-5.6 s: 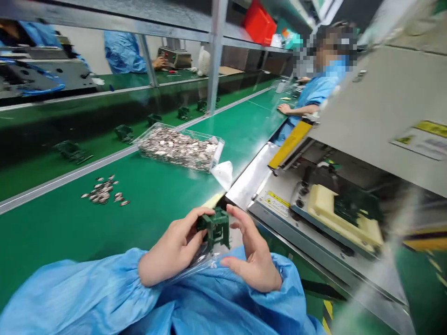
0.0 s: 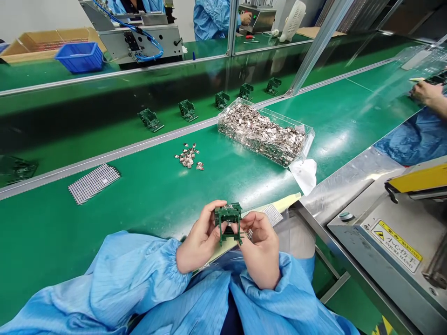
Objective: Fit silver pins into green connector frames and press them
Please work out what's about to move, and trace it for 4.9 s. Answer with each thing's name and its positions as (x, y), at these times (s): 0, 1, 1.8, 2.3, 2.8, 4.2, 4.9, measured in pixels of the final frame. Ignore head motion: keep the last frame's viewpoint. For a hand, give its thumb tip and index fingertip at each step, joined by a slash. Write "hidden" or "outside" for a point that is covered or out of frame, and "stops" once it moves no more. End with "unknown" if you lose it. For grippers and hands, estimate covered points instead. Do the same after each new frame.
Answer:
green connector frame: (228, 222) (221, 216) (226, 224) (228, 226) (227, 225) (270, 204) (267, 209)
left hand: (225, 223)/(226, 204) (215, 217)/(215, 199) (222, 229)/(221, 205) (222, 229)/(224, 207) (222, 227)/(222, 208) (283, 212)/(267, 196) (274, 213)/(265, 197)
right hand: (236, 225)/(242, 220) (239, 227)/(237, 228) (232, 224)/(231, 229) (233, 224)/(232, 230) (230, 225)/(233, 228) (268, 224)/(259, 235) (260, 235)/(259, 246)

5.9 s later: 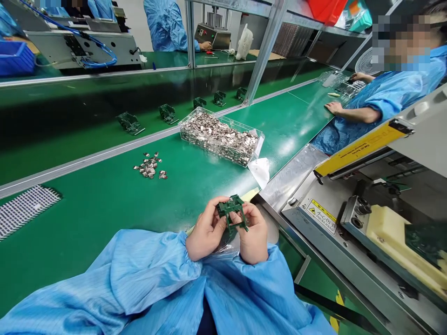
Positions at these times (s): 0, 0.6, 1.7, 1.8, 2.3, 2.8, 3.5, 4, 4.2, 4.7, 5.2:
green connector frame: (426, 248) (426, 248) (287, 227) (290, 226) (289, 213) (115, 128) (129, 124) stops
green connector frame: (233, 212) (437, 292) (440, 246) (440, 246) hidden hidden hidden hidden hidden hidden hidden
green connector frame: outside outside outside outside outside outside outside (92, 218) (92, 218) (111, 222) (122, 225)
small silver pin: hidden hidden hidden hidden hidden hidden hidden hidden (158, 182) (158, 199) (176, 229)
left hand: (229, 217)/(228, 201) (363, 257)/(389, 230) (300, 239)/(305, 216) (299, 237)/(305, 215) (286, 216)/(294, 198) (120, 129)/(100, 119) (13, 146)/outside (107, 224)/(88, 186) (99, 237)/(79, 189) (112, 220)/(117, 206) (132, 234)/(128, 212)
right hand: (231, 212)/(238, 216) (437, 315)/outside unknown

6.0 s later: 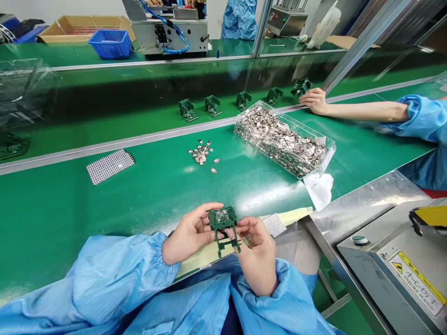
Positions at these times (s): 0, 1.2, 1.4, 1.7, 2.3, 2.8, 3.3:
green connector frame: (224, 227) (225, 232) (225, 232) (225, 235) (239, 249) (284, 215) (284, 226)
left hand: (225, 236)/(224, 209) (230, 243)/(222, 233) (233, 240)/(226, 227) (231, 239)/(224, 216) (246, 256)/(238, 225) (291, 227)/(276, 200) (284, 229)/(277, 206)
right hand: (230, 230)/(236, 225) (233, 232)/(240, 229) (228, 232)/(237, 229) (228, 236)/(238, 233) (242, 250)/(256, 254) (276, 238)/(268, 241) (272, 242)/(262, 249)

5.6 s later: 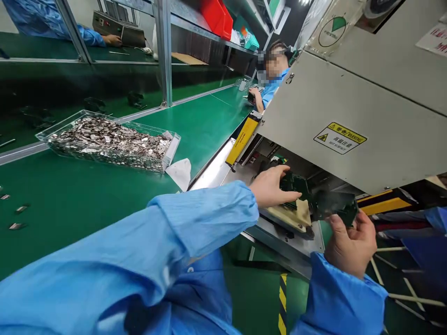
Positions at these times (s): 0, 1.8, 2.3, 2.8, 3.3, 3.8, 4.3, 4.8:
green connector frame: (295, 186) outside outside stops
green connector frame: hidden hidden hidden hidden hidden outside (21, 291) (19, 293)
small silver pin: hidden hidden (31, 203) (32, 219) (5, 297) (32, 293) hidden hidden
left hand: (299, 195)/(289, 169) outside unknown
right hand: (328, 213)/(350, 206) (117, 200)/(124, 196) (32, 199)/(36, 198) (18, 225)/(56, 217) (6, 291)/(31, 292) (34, 287)/(52, 292) (40, 285)/(45, 293) (45, 281)/(44, 286)

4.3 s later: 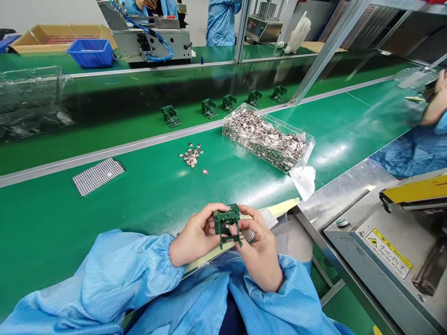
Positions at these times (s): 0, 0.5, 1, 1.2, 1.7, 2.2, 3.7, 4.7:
green connector frame: (228, 224) (227, 225) (226, 227) (228, 230) (244, 239) (275, 205) (281, 221) hidden
left hand: (233, 238)/(229, 212) (226, 228)/(227, 214) (225, 229)/(224, 215) (227, 231)/(229, 218) (241, 242)/(245, 227) (286, 218)/(272, 201) (279, 225)/(280, 210) outside
right hand: (234, 226)/(232, 233) (234, 225)/(231, 227) (231, 227)/(234, 233) (234, 231)/(239, 236) (250, 240)/(255, 247) (274, 234)/(265, 236) (283, 220)/(282, 227) unknown

